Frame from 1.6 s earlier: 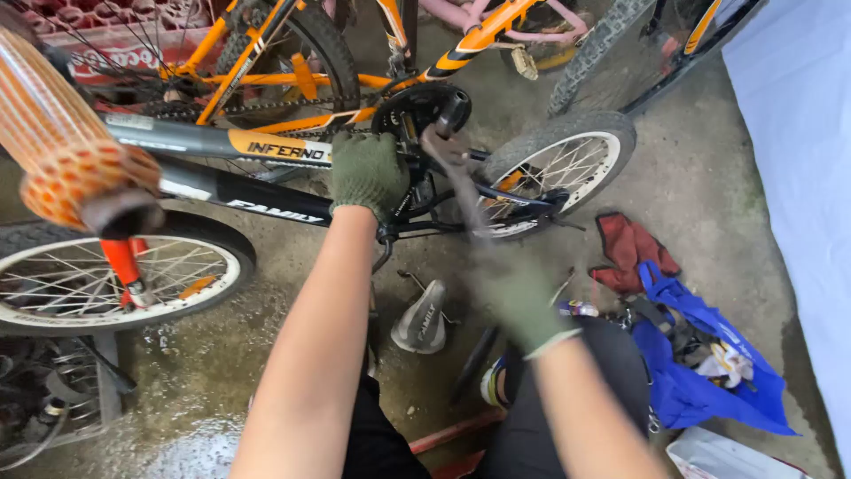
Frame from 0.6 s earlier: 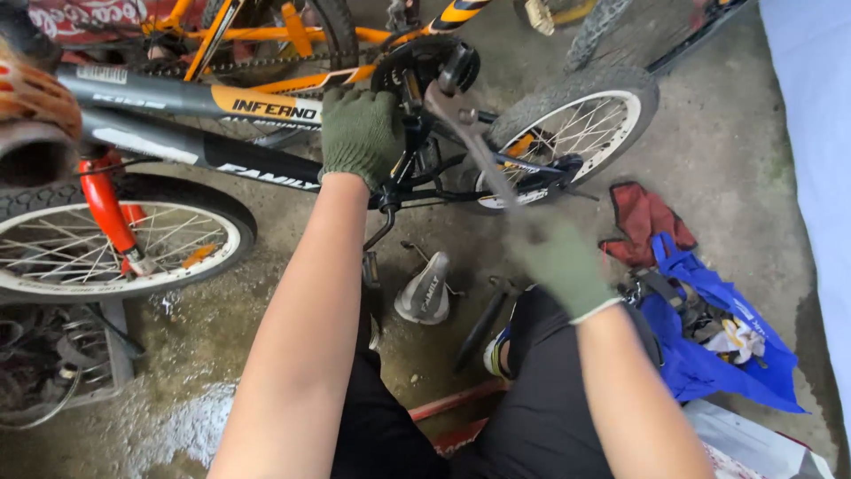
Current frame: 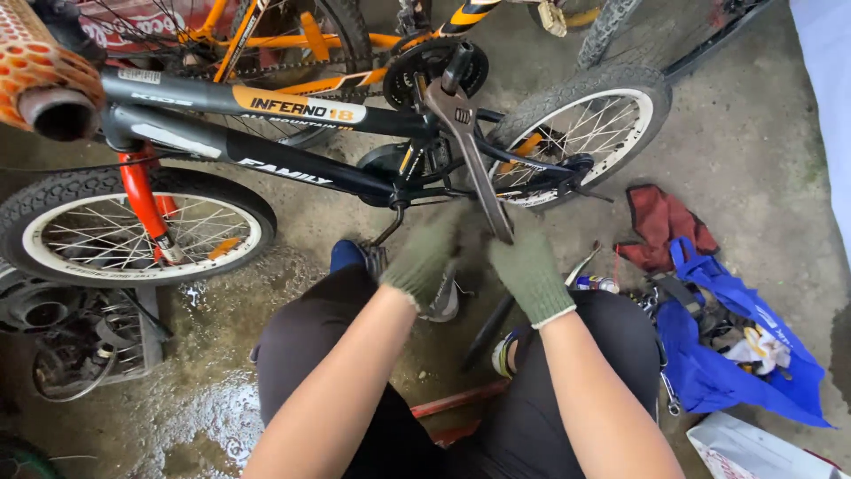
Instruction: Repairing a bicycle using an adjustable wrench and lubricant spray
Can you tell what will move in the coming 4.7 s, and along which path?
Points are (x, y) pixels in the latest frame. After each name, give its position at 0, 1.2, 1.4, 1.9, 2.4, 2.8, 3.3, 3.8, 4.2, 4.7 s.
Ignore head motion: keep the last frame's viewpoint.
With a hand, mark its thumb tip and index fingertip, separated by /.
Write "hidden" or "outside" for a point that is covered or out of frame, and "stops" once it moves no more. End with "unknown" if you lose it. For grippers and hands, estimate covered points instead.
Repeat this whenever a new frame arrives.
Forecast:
large adjustable wrench: (479, 173) (411, 155) (457, 160) (430, 166) (479, 179) (474, 175) (496, 189) (470, 192) (446, 209) (470, 201)
small black and grey Inferno bicycle: (332, 125) (332, 125) (332, 125) (332, 125) (332, 125) (322, 123) (328, 142) (317, 144) stops
left hand: (465, 202)/(473, 215) (393, 178)/(382, 188) (480, 199)/(472, 206) (427, 207)/(440, 208) (496, 265)/(482, 247) (367, 101)/(328, 107) (362, 115)/(324, 144) (363, 114)/(322, 142) (364, 135)/(320, 162) (365, 121)/(331, 155)
right hand: (491, 239)/(493, 219) (543, 197)/(552, 172) (537, 200)/(546, 175) (519, 166)/(531, 142) (461, 200)/(471, 187) (474, 223)/(477, 216) (503, 235)/(517, 220) (461, 243)/(479, 215) (418, 267)/(434, 250) (461, 248)/(476, 226)

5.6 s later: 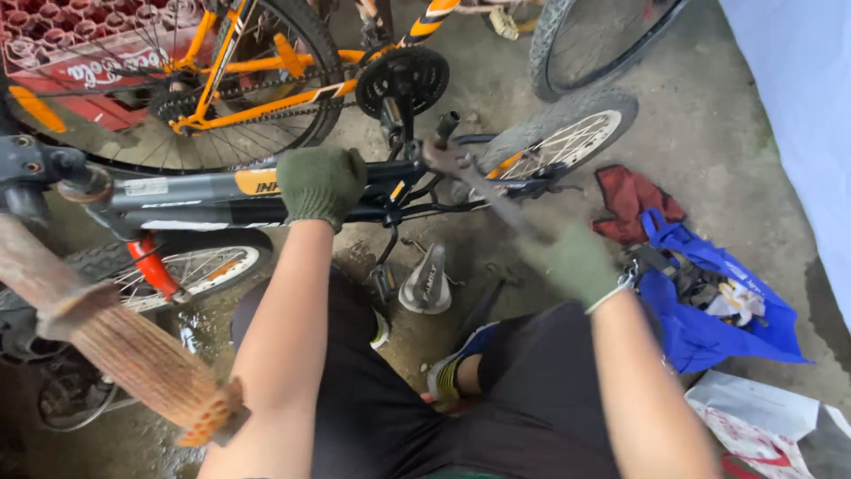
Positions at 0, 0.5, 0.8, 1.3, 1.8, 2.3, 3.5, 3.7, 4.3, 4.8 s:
large adjustable wrench: (500, 204) (504, 191) (520, 163) (493, 202) (486, 213) (478, 213) (436, 229) (436, 229) (434, 221) (459, 224)
right hand: (513, 249)/(524, 216) (535, 219)/(536, 198) (581, 172)/(579, 164) (522, 238)/(528, 235) (500, 254)/(510, 231) (479, 254)/(489, 239) (464, 99)/(472, 92) (461, 70)/(452, 81) (404, 257)/(408, 260) (441, 254)/(457, 244)

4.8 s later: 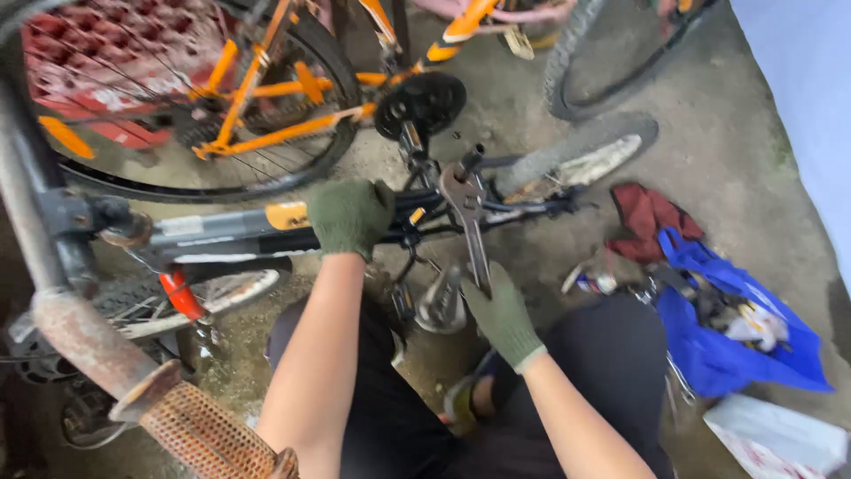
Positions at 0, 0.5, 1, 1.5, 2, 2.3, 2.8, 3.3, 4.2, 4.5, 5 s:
large adjustable wrench: (476, 249) (491, 243) (500, 233) (487, 243) (483, 242) (486, 251) (490, 261) stops
small black and grey Inferno bicycle: (356, 214) (356, 213) (355, 207) (359, 219) (354, 215) (364, 223) (370, 231) stops
left hand: (371, 181)/(368, 210) (370, 175)/(360, 208) (368, 169)/(362, 206) (444, 227)/(435, 207) (488, 215)/(487, 222) (493, 223)/(497, 238) (486, 239)/(494, 241) (493, 235)/(488, 243) (508, 241)/(503, 247) (506, 235)/(495, 239) (516, 236)/(509, 243)
right hand: (459, 280)/(474, 268) (482, 278)/(490, 267) (494, 270)/(495, 253) (484, 276)/(489, 255) (480, 280)/(479, 253) (483, 288)/(485, 264) (486, 294)/(488, 276) (488, 298)/(486, 295) (486, 288)/(493, 273) (492, 297)/(491, 300) (484, 293)/(487, 278)

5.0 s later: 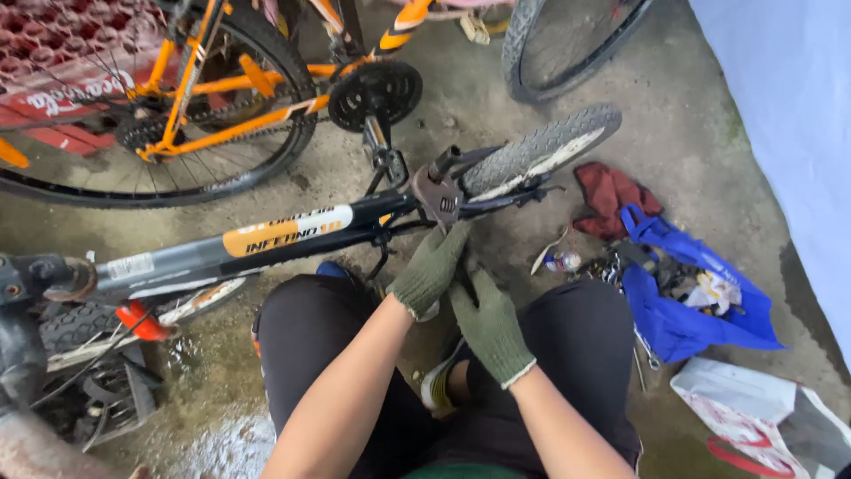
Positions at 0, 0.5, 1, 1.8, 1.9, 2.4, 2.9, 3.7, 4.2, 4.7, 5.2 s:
large adjustable wrench: (459, 250) (458, 254) (463, 243) (419, 253) (416, 255) (395, 244) (387, 242) (322, 161) (345, 190) (411, 247) (451, 258)
small black and grey Inferno bicycle: (327, 226) (328, 226) (331, 223) (333, 212) (335, 215) (333, 211) (316, 228) (309, 224) (316, 227) (323, 219) (352, 230)
left hand: (479, 224)/(477, 230) (473, 226)/(470, 232) (478, 220)/(470, 225) (434, 217)/(440, 233) (420, 222)/(440, 233) (421, 220)/(421, 227) (420, 258)/(395, 227) (335, 155)/(334, 149) (362, 190)/(337, 192) (426, 235)/(420, 251) (453, 253)/(462, 263)
right hand: (452, 284)/(455, 268) (451, 278)/(458, 278) (450, 283)/(455, 262) (581, 252)/(602, 240) (548, 268)/(587, 254) (547, 204)/(578, 174) (414, 206)/(410, 173) (408, 202)/(412, 173) (406, 213)/(412, 180) (424, 205)/(427, 169) (454, 327)/(449, 272)

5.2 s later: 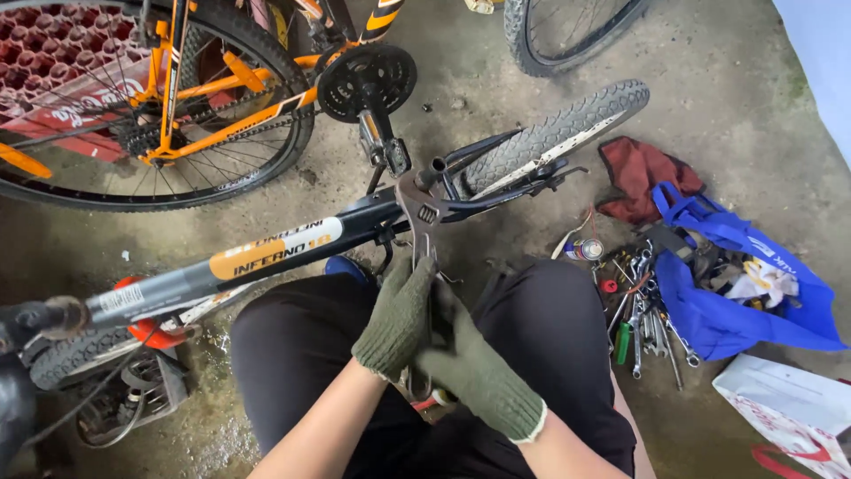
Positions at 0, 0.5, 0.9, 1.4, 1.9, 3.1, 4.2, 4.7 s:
large adjustable wrench: (424, 266) (429, 260) (442, 249) (477, 251) (447, 263) (447, 269) stops
small black and grey Inferno bicycle: (316, 241) (309, 234) (307, 226) (321, 236) (308, 241) (320, 244) (326, 247) (327, 246)
left hand: (428, 260)/(441, 269) (441, 264)/(437, 248) (471, 232)/(455, 220) (497, 237)/(498, 236) (474, 243)/(464, 239) (441, 232)/(456, 267) (481, 133)/(466, 155) (486, 139)/(469, 151)
right hand: (417, 346)/(424, 281) (426, 341)/(424, 283) (442, 306)/(455, 265) (486, 311)/(495, 267) (451, 325)/(461, 293) (434, 329)/(449, 300) (434, 315)/(442, 306) (420, 312)/(448, 277)

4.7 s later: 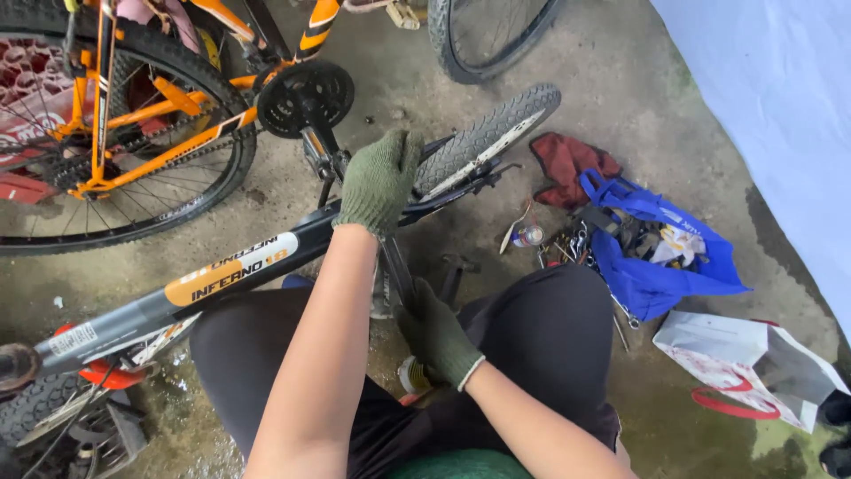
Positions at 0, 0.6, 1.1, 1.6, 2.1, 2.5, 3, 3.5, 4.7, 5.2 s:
large adjustable wrench: (395, 263) (401, 269) (397, 270) (417, 258) (335, 257) (352, 253) (332, 253) (313, 246) (260, 210) (236, 175)
small black and grey Inferno bicycle: (274, 257) (274, 258) (270, 262) (267, 259) (285, 234) (282, 221) (284, 228) (282, 240) (245, 244) (232, 211)
lubricant spray can with red straw: (527, 236) (527, 236) (527, 236) (527, 236) (527, 236) (527, 236) (527, 236) (527, 224) (462, 241) (417, 223)
left hand: (415, 134)/(403, 148) (408, 242)/(416, 256) (398, 251)/(409, 259) (422, 239)/(427, 245) (338, 237)/(354, 236) (362, 238)/(370, 236) (349, 250)/(352, 239) (325, 267)/(313, 231) (269, 219)/(261, 208) (243, 191)/(243, 172)
right hand: (379, 310)/(402, 272) (387, 308)/(393, 296) (401, 328)/(393, 283) (420, 316)/(424, 296) (554, 201)/(554, 191) (516, 233)/(539, 219) (513, 232)/(532, 234) (518, 221)/(531, 223) (441, 236)/(484, 188) (392, 216)/(412, 176)

